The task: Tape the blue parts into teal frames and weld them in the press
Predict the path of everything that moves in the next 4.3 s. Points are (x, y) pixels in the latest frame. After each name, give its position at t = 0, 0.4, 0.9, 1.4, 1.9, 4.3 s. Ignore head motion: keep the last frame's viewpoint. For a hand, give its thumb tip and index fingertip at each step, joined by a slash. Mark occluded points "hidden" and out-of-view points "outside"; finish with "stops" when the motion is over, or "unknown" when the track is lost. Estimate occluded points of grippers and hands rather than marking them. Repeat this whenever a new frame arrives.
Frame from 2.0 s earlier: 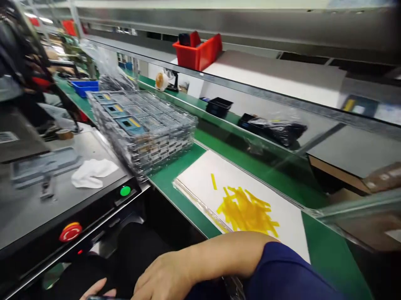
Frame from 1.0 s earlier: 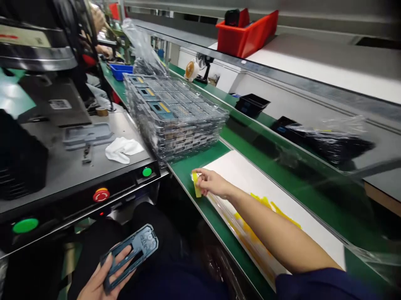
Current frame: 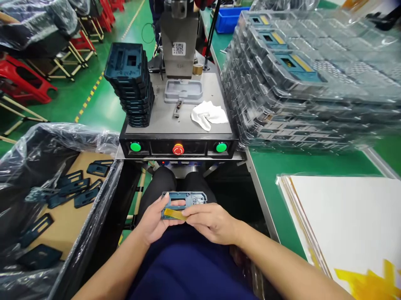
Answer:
teal plastic frame: (183, 204) (182, 207) (182, 208) (180, 207) (186, 156) (178, 80)
yellow tape strip: (175, 215) (174, 217) (178, 217) (180, 214) (180, 162) (171, 83)
left hand: (170, 195)/(176, 197) (171, 197)/(177, 201) (179, 216)/(178, 199) (175, 212)/(173, 195) (161, 189)/(164, 189) (157, 186)/(154, 183)
right hand: (195, 222)/(186, 225) (194, 223)/(186, 226) (192, 222)/(185, 225) (191, 223)/(187, 192) (201, 173)/(198, 146) (185, 134)/(186, 134)

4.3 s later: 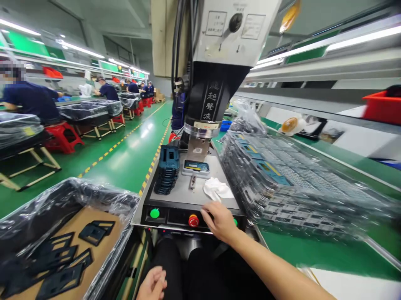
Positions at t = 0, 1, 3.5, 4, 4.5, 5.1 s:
teal plastic frame: (197, 167) (197, 167) (198, 171) (205, 290) outside (199, 299)
yellow tape strip: (194, 169) hidden (196, 174) (196, 217) (196, 286) (195, 286)
left hand: (166, 266)/(161, 261) (176, 275)/(171, 252) unknown
right hand: (204, 209)/(203, 208) (219, 225)/(220, 226) (202, 179)/(204, 181) (212, 291)/(219, 298) (206, 281)/(205, 280) (205, 285)/(204, 278)

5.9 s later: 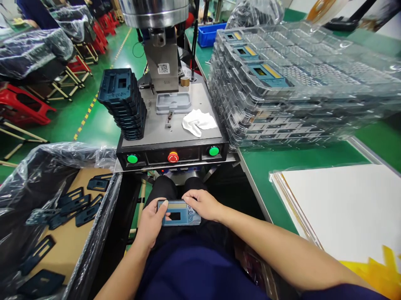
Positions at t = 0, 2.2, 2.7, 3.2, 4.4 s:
teal plastic frame: (179, 213) (301, 73) stops
yellow tape strip: (176, 206) (306, 69) stops
right hand: (185, 198)/(182, 203) (384, 168)/(384, 167) (389, 265)/(397, 261) (292, 188)/(279, 178) (200, 196)/(193, 196)

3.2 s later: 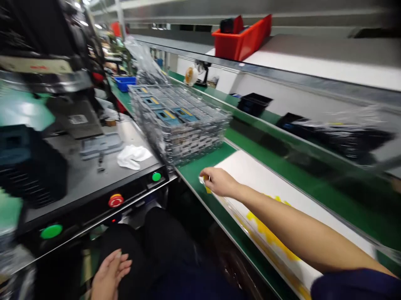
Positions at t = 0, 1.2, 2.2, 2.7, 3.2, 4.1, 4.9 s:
teal plastic frame: (13, 146) outside (131, 263) (133, 261) (125, 260) (136, 258) (139, 254)
yellow tape strip: (207, 186) hidden (141, 223) (137, 226) (130, 243) (129, 243) (129, 251)
left hand: (124, 254)/(120, 252) outside (134, 276)/(130, 253) (133, 266)/(128, 251) (126, 260)/(120, 250) (135, 253)/(134, 245) (142, 271)/(136, 238)
right hand: (207, 182)/(200, 178) (154, 225)/(148, 230) (146, 210)/(147, 210) (144, 214)/(145, 212) (147, 233)/(140, 240) (145, 239)/(138, 241) (141, 265)/(137, 270)

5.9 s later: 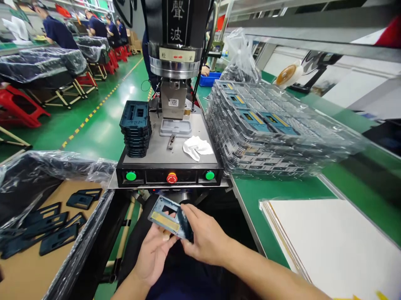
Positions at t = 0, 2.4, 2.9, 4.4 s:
teal plastic frame: (171, 218) (177, 125) stops
yellow tape strip: (165, 222) (174, 128) (174, 128) hidden
left hand: (167, 231)/(166, 210) (156, 220)/(155, 214) (153, 194)/(140, 176) (160, 228)/(158, 219)
right hand: (187, 239)/(178, 206) (177, 149)/(177, 151) (202, 179)/(205, 186) (202, 175)/(206, 186)

